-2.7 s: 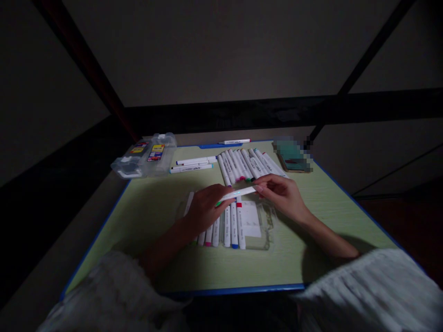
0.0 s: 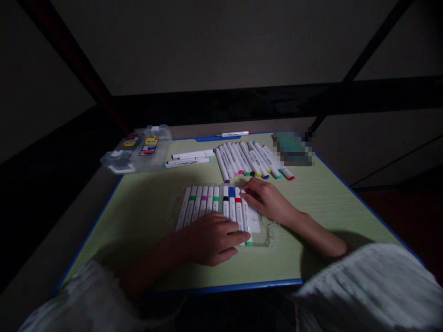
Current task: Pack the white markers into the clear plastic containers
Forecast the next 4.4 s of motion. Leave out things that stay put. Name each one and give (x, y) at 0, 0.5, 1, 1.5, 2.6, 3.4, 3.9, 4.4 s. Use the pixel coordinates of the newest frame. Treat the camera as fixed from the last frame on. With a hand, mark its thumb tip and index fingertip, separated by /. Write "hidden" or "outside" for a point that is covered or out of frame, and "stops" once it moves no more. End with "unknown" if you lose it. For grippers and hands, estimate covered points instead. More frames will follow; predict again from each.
white marker with mint green end: (246, 218) (246, 218) (246, 218) (246, 217) (241, 201) stops
white marker with light blue end: (189, 161) (189, 161) (189, 161) (189, 161) (189, 161) (190, 167) (193, 168) (226, 176)
left hand: (237, 251)/(247, 238) (237, 248)/(248, 238) (237, 249)/(248, 238) (237, 250)/(248, 238) (195, 177)/(198, 176) (176, 172)/(181, 168) (180, 172)/(183, 171) (205, 180)/(208, 179)
right hand: (244, 193)/(241, 196) (243, 193)/(242, 196) (247, 191)/(239, 192) (247, 191)/(235, 192) (256, 184)/(248, 181) (255, 185)/(248, 183) (255, 185)/(247, 183) (255, 178)/(252, 168)

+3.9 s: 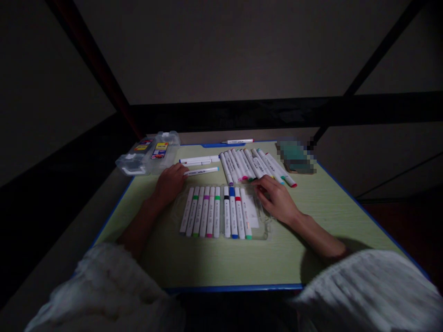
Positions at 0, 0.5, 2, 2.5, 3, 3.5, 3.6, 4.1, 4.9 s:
white marker with light blue end: (200, 172) (232, 180) (255, 207) (254, 213) (254, 213) (254, 213) (256, 211) (255, 189) (271, 165)
left hand: (187, 175)/(190, 174) (211, 183)/(214, 183) (253, 243)/(257, 237) (258, 249)/(257, 239) (259, 248)/(261, 239) (256, 248)/(259, 241) (256, 249)/(262, 244) (229, 214)/(247, 205) (191, 168)/(196, 165)
right hand: (258, 190)/(251, 188) (258, 183)/(255, 174) (258, 179)/(257, 176) (250, 189)/(247, 183) (251, 189)/(247, 184) (252, 185)/(252, 184) (255, 182)/(256, 183) (272, 174)/(272, 175) (279, 172)/(283, 176)

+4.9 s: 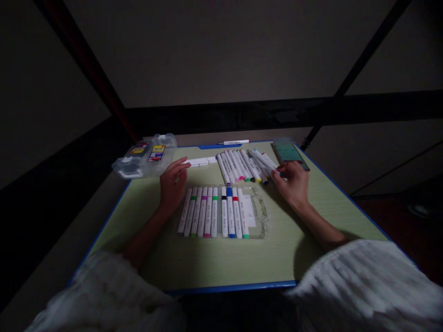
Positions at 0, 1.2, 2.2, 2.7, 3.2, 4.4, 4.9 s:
white marker with black end: (195, 165) (194, 174) (239, 188) (242, 198) (249, 193) (252, 209) (250, 212)
left hand: (187, 170)/(192, 167) (184, 176)/(187, 173) (229, 198)/(228, 197) (231, 206)/(232, 202) (234, 215)/(238, 203) (239, 254)/(253, 229) (239, 244)/(252, 228)
right hand: (274, 172)/(278, 175) (263, 176)/(266, 176) (257, 187)/(254, 174) (262, 183)/(258, 180) (264, 174)/(262, 172) (249, 187)/(250, 185) (249, 191)/(244, 186)

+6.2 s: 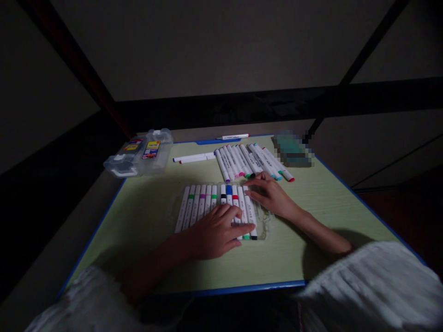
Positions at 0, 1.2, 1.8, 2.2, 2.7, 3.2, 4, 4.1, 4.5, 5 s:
thick white marker with dark blue ends: (192, 158) (192, 158) (193, 159) (193, 160) (192, 171) (190, 172) (245, 185) (245, 185) (254, 199) (263, 204)
thin white marker with dark tip: hidden (202, 160) (199, 160) (197, 163) (199, 172) stops
left hand: (240, 244)/(253, 229) (190, 172)/(189, 163) (187, 170)/(186, 160) (184, 171)/(188, 164) (186, 179)/(191, 174) (174, 182)/(178, 181) (218, 197)/(222, 192) (222, 200)/(226, 195) (239, 223)/(245, 209) (241, 245)/(258, 226)
right hand: (247, 192)/(242, 186) (253, 186)/(248, 181) (251, 187)/(248, 182) (251, 187)/(247, 183) (251, 189)/(247, 185) (251, 189)/(247, 185) (256, 181)/(257, 172) (259, 180)/(260, 171) (265, 168)/(265, 164) (260, 172)/(262, 171)

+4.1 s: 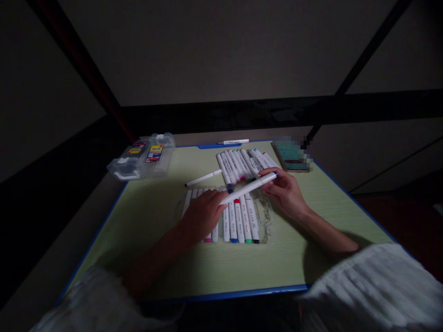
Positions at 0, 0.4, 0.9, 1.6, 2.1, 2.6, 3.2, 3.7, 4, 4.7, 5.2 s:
thick white marker with dark blue ends: (248, 188) (256, 202) (263, 208) (262, 211) (260, 215) (262, 215) (261, 216) (261, 215) (260, 215) (264, 211) (258, 162)
left hand: (224, 203)/(228, 198) (241, 226)/(247, 213) (243, 248)/(260, 229) (243, 252)/(262, 234) (245, 262)/(255, 219) (247, 265)/(257, 218) (252, 274)/(264, 234) (252, 273)/(264, 235) (251, 272)/(265, 235) (248, 269)/(263, 230) (249, 269)/(258, 220)
right hand: (261, 184)/(261, 175) (266, 173)/(266, 169) (261, 176)/(263, 175) (254, 184)/(256, 181) (251, 187)/(254, 184) (251, 187)/(253, 184) (251, 188)/(253, 184) (251, 188)/(253, 185) (251, 188)/(252, 184) (261, 178)/(261, 179) (283, 163)/(286, 165)

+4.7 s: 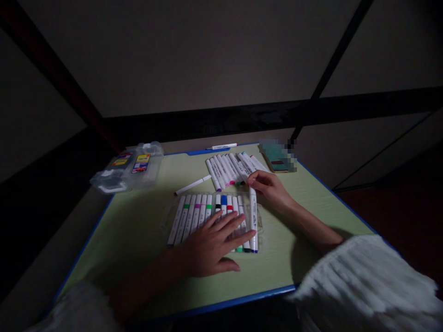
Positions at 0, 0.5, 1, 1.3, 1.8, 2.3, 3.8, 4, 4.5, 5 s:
thick white marker with dark blue ends: (253, 215) (245, 167) (253, 164) (252, 166) (250, 170) hidden hidden hidden hidden hidden
thin white marker with dark tip: (193, 184) (193, 184) (193, 184) (193, 184) (193, 184) (193, 184) (194, 185) (195, 185) (192, 179) (221, 188)
left hand: (241, 276)/(253, 234) (241, 276)/(248, 225) unknown
right hand: (248, 182)/(249, 183) (267, 166)/(271, 168) (260, 171)/(265, 170) (259, 172)/(265, 172) (256, 174)/(260, 175) (253, 180)/(256, 181) (251, 184)/(251, 185) (250, 186)/(250, 187) (247, 190)/(246, 190) (242, 187)/(242, 182)

